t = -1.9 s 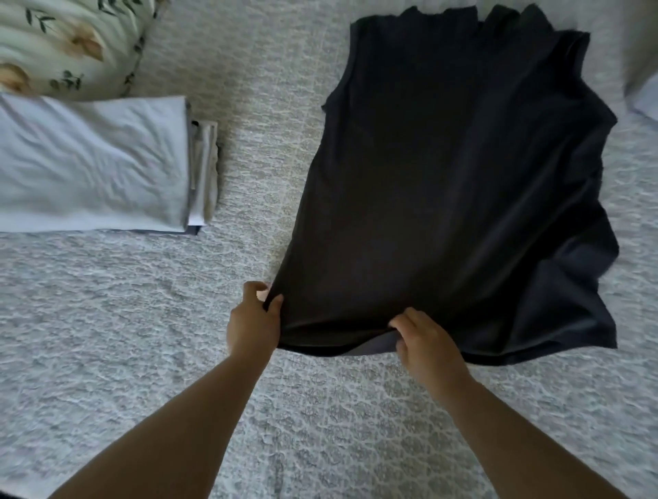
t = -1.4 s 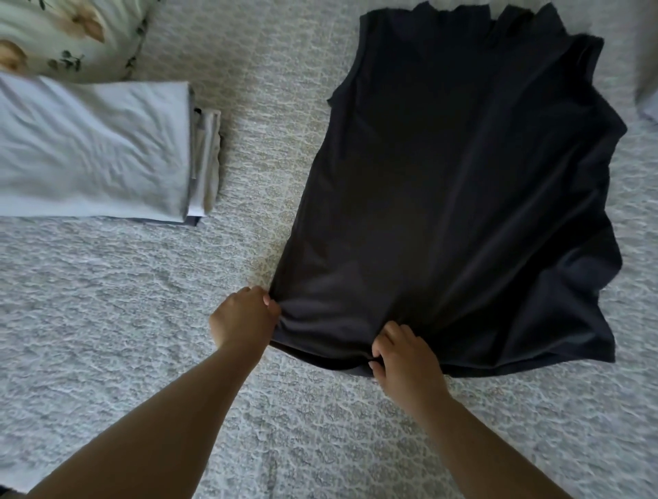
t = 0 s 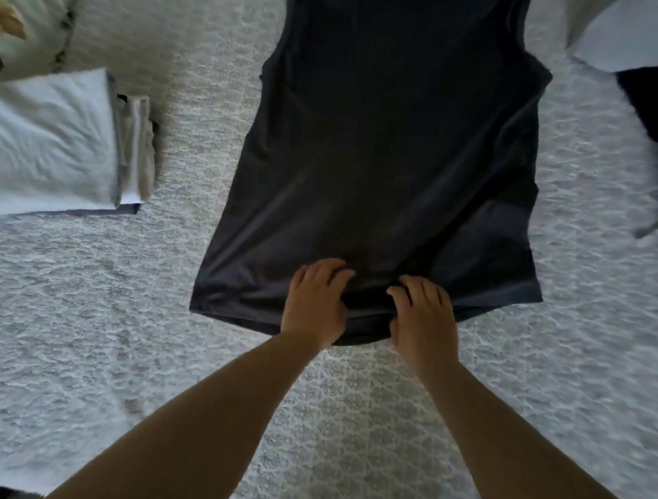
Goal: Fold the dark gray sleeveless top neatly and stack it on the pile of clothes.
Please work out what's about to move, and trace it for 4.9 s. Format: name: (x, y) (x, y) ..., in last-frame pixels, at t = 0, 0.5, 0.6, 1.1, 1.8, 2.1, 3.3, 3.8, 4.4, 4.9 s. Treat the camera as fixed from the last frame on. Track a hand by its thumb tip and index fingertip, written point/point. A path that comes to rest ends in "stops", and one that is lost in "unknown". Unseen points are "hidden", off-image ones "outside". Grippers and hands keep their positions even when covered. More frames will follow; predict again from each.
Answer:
dark gray sleeveless hooded top: (391, 139) (407, 154) (413, 154) (441, 162) (438, 163) (447, 160) (420, 158) (405, 166) (379, 153) (379, 151)
left hand: (337, 302)/(347, 270) (468, 303)/(472, 264) (473, 299)/(468, 264) (469, 343)/(491, 317) (439, 331)/(469, 325) (514, 360)/(504, 320) (466, 347)/(464, 344) (276, 316)/(240, 321) (198, 289)/(200, 294) (226, 265)/(209, 262)
right hand: (399, 330)/(396, 298) (513, 298)/(516, 273) (525, 288)/(519, 275) (560, 356)/(559, 347) (536, 324)/(537, 333) (557, 316)/(550, 320) (561, 342)/(558, 342) (389, 368)/(385, 346) (368, 337)/(364, 312) (327, 310)/(320, 284)

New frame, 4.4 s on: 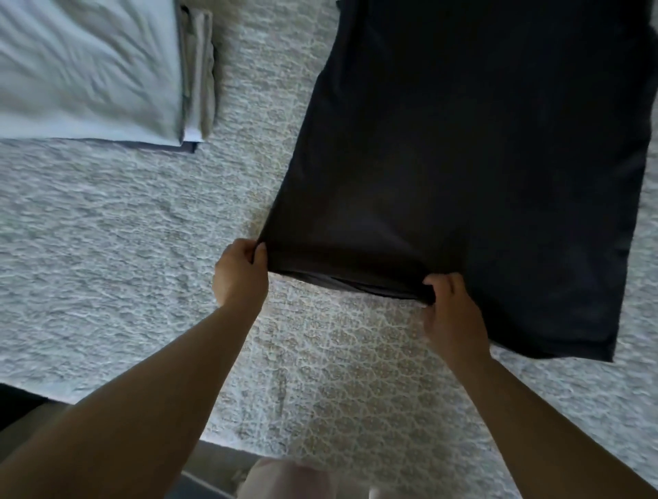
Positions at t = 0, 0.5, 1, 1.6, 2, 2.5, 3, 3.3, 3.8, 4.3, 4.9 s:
dark gray sleeveless hooded top: (478, 118) (477, 115) (517, 124) (514, 136) (503, 103) (504, 78) (490, 103) (495, 93) (516, 123) (522, 138) (534, 144)
left hand: (257, 242)/(256, 247) (286, 221)/(266, 215) (390, 231)/(390, 195) (385, 105)/(374, 75) (368, 8)/outside (373, 0)/outside outside outside (388, 123)/(377, 107) (368, 260)/(359, 267) (456, 335)/(454, 292)
right hand: (424, 309)/(423, 285) (388, 278)/(382, 251) (417, 208)/(416, 198) (416, 122)/(435, 108) (415, 13)/(433, 7) outside outside outside (425, 100)/(422, 116) (400, 276)/(402, 279) (518, 327)/(516, 321)

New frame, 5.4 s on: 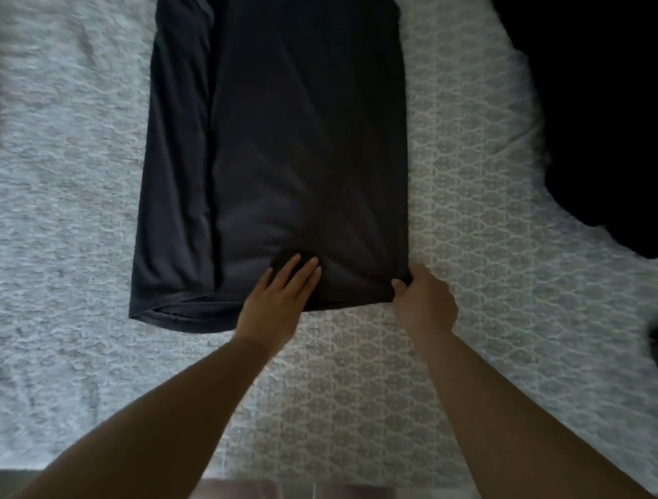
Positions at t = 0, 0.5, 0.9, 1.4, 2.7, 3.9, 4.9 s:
dark gray sleeveless hooded top: (280, 113) (286, 129) (279, 125) (275, 137) (251, 131) (251, 83) (253, 124)
left hand: (292, 300)/(315, 261) (342, 365)/(342, 320) (184, 311)/(141, 306) (143, 325)/(137, 337) (315, 167)/(305, 156) outside (319, 182)/(310, 196)
right hand: (397, 275)/(407, 272) (416, 303)/(425, 300) (340, 316)/(342, 274) (294, 346)/(290, 311) (328, 203)/(329, 184) (371, 50)/(376, 19) (350, 164)/(351, 160)

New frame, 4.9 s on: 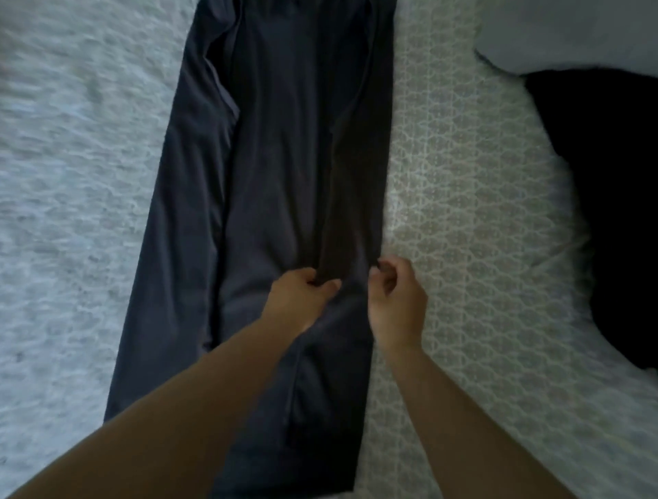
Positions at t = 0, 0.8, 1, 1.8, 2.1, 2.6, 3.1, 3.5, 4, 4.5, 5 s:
dark gray sleeveless hooded top: (272, 206) (262, 217) (253, 229) (247, 233) (249, 246) (247, 242) (255, 255) (241, 282) (259, 266) (257, 261) (257, 268)
left hand: (339, 275)/(327, 289) (309, 435)/(309, 452) (266, 430)/(245, 439) (199, 453)/(201, 397) (157, 489)/(191, 417) (125, 451)/(163, 412) outside/(166, 486) (127, 400)/(137, 379) (132, 377)/(141, 375) (140, 391)/(115, 359) (177, 446)/(173, 389)
right hand: (376, 261)/(377, 255) (344, 440)/(365, 419) (297, 423)/(319, 407) (262, 470)/(284, 428) outside/(293, 441) (309, 465)/(290, 426) outside/(292, 498) (304, 417)/(310, 418) (346, 404)/(359, 394) (359, 409)/(374, 397) (285, 463)/(267, 404)

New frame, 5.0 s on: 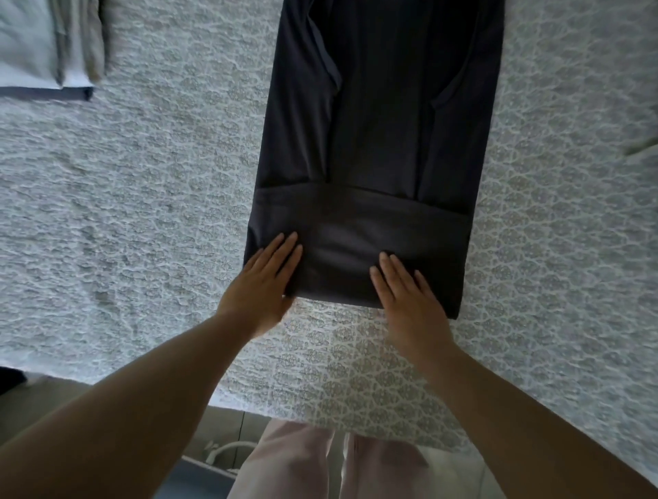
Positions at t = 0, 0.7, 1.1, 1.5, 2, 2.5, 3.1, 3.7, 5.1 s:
dark gray sleeveless hooded top: (376, 139) (379, 141) (376, 177) (375, 177) (376, 174) (374, 170) (378, 164) (366, 252) (370, 219)
left hand: (299, 289)/(298, 242) (241, 286)/(264, 287) (257, 247)/(253, 246) (273, 260)/(254, 249) (260, 255)/(251, 250) (311, 292)/(338, 254) (247, 268)/(277, 235) (232, 310)/(239, 310) (318, 175)/(290, 140)
right hand: (387, 307)/(374, 260) (447, 310)/(424, 302) (458, 271)/(451, 258) (447, 282)/(451, 279) (474, 269)/(478, 276) (383, 307)/(378, 258) (471, 291)/(459, 264) (474, 344)/(467, 334) (434, 191)/(460, 167)

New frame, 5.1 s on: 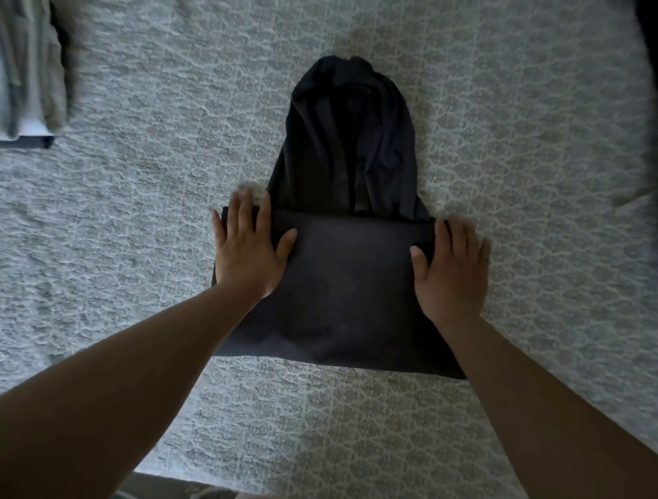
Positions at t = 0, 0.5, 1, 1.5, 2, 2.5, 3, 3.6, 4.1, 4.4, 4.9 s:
dark gray sleeveless hooded top: (347, 273) (347, 264) (344, 275) (351, 273) (340, 278) (338, 286) (337, 299) (340, 298) (343, 292) (344, 294) (191, 222)
left hand: (291, 228)/(262, 189) (329, 80)/(325, 107) (304, 193)/(321, 157) (350, 123)/(349, 119) (327, 175)/(335, 148) (302, 290)/(272, 290) (259, 262)/(279, 273) (348, 288)/(331, 243) (259, 288)/(194, 267) (267, 283)/(243, 293) (84, 210)/(76, 220)
right hand: (414, 244)/(442, 217) (377, 104)/(377, 119) (434, 185)/(423, 164) (386, 172)/(395, 144) (425, 180)/(404, 179) (396, 274)/(426, 275) (423, 265)/(408, 258) (362, 281)/(366, 243) (427, 297)/(480, 279) (412, 291)/(427, 299) (280, 223)/(308, 199)

